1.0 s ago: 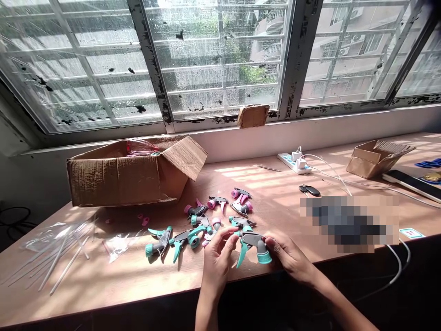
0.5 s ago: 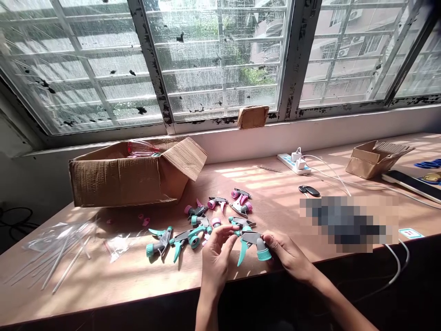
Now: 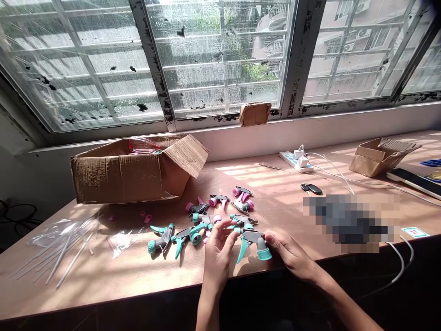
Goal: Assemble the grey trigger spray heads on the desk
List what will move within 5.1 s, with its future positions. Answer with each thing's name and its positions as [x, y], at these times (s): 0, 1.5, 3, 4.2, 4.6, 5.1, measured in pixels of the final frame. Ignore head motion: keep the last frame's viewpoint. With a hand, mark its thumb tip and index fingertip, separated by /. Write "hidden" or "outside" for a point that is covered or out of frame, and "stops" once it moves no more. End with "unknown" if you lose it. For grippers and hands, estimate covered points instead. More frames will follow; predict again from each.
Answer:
grey spray head with teal trigger: [253, 240] [254, 241] [250, 232] [251, 232] stops
small teal nozzle cap: [237, 231] [240, 232] [263, 230] [264, 233] [264, 234] [266, 237]
left hand: [237, 232]/[234, 224] [235, 228]/[240, 236] [248, 235]/[247, 228] [242, 232]/[245, 235] [243, 234]/[246, 231] [244, 235]/[245, 229]
right hand: [265, 235]/[272, 254] [265, 234]/[275, 253] [265, 231]/[261, 233] [261, 236]/[265, 245] [261, 236]/[265, 245] [260, 237]/[267, 250]

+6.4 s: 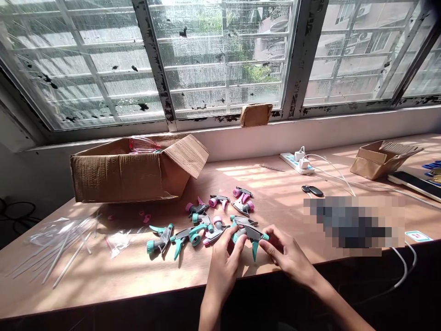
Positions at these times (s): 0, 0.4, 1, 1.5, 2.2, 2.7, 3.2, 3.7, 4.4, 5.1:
grey spray head with teal trigger: [251, 235] [251, 236] [253, 237] [215, 227] [229, 233] stops
grey spray head with pink trigger: [243, 207] [243, 207] [243, 207] [243, 207] [243, 207] [243, 207] [246, 208] [262, 223] [262, 226] [250, 237]
small pink nozzle cap: [146, 220] [146, 220] [146, 220] [146, 220] hidden hidden hidden [241, 225] [255, 224] [268, 224]
left hand: [244, 237]/[246, 229] [245, 238]/[246, 229] [247, 239]/[247, 228] [216, 225]/[208, 219] [160, 219]/[159, 213] [153, 222]/[155, 226] [143, 222]/[147, 223] [240, 229]/[244, 223] [266, 240]/[261, 219] [253, 243]/[256, 240]
right hand: [261, 240]/[265, 249] [263, 235]/[269, 256] [263, 239]/[272, 256] [258, 242]/[264, 255] [253, 248]/[260, 261] [259, 224]/[250, 223] [255, 214]/[246, 209] [259, 235]/[255, 222] [260, 235]/[260, 226] [273, 227]/[263, 220]

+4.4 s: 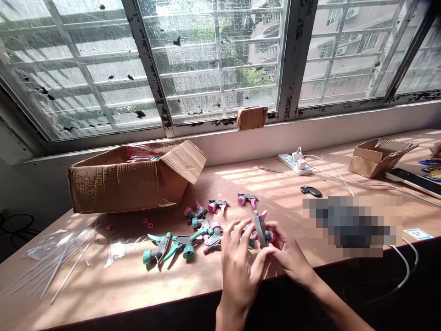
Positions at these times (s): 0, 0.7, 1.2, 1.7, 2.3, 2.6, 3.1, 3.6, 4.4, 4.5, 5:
grey spray head with pink trigger: [261, 231] [249, 243] [250, 246] [249, 245] [250, 247] [251, 248] [250, 246] [250, 247] [253, 248] [253, 248] [255, 252]
small pink nozzle cap: [254, 230] [267, 228] [264, 236] [262, 240] [264, 242] [266, 245] [262, 242] [263, 243] [265, 245] [265, 245] [269, 250]
left hand: [266, 245]/[260, 224] [253, 249]/[256, 245] [244, 244]/[243, 257] [242, 244]/[244, 255] [242, 245]/[245, 256] [243, 245]/[246, 259] [242, 244]/[243, 257] [242, 244]/[243, 257] [246, 247]/[247, 261] stops
right hand: [260, 240]/[260, 230] [272, 231]/[263, 224] [267, 239]/[264, 236] [263, 245]/[261, 241] [263, 247]/[259, 236] [266, 238]/[263, 253] [263, 244]/[259, 244] [262, 245]/[260, 244] [264, 239]/[270, 259] [264, 239]/[266, 258] [265, 238]/[271, 262]

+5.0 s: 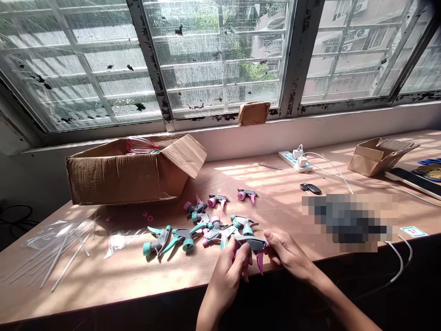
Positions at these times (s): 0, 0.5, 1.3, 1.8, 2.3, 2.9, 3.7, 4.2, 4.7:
grey spray head with pink trigger: [254, 246] [253, 245] [251, 243] [252, 244] [252, 245] [204, 227] stops
left hand: [247, 243]/[247, 257] [247, 243]/[247, 258] [243, 240]/[244, 255] [245, 241]/[247, 255] [248, 244]/[249, 257] [206, 239]/[203, 223] [164, 232]/[168, 226] [152, 216]/[154, 217] unknown
right hand: [264, 232]/[269, 256] [263, 236]/[269, 260] [259, 244]/[261, 247] [259, 244]/[260, 250] [265, 239]/[269, 261] [257, 243]/[269, 262] [257, 241]/[265, 260] [256, 225]/[255, 232] [254, 197]/[251, 191]

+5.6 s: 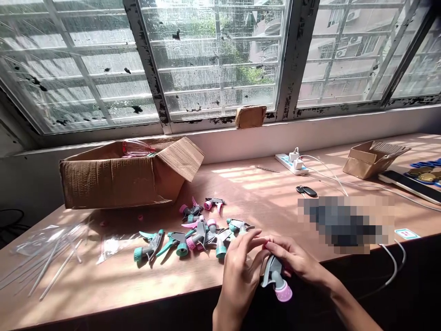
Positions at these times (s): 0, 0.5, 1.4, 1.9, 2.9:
grey spray head with pink trigger: [274, 272] [258, 243] [255, 250] [255, 250] [249, 249]
small pink nozzle cap: [266, 236] [273, 227] [267, 243] [267, 243] [265, 249]
left hand: [266, 252]/[263, 232] [262, 247]/[260, 240] [257, 251]/[252, 245] [256, 250]/[251, 245] [248, 245]/[243, 231]
right hand: [266, 243]/[258, 253] [273, 231]/[262, 228] [267, 245]/[263, 246] [267, 246]/[262, 243] [264, 245]/[268, 261]

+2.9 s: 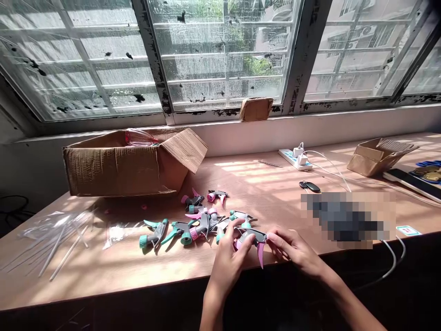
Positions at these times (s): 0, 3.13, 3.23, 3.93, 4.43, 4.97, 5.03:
left hand: [252, 235]/[247, 221] [257, 267]/[243, 229] [266, 258]/[254, 227] [255, 239]/[255, 232] [253, 239]/[252, 229] [251, 238]/[249, 227] [251, 239]/[249, 227]

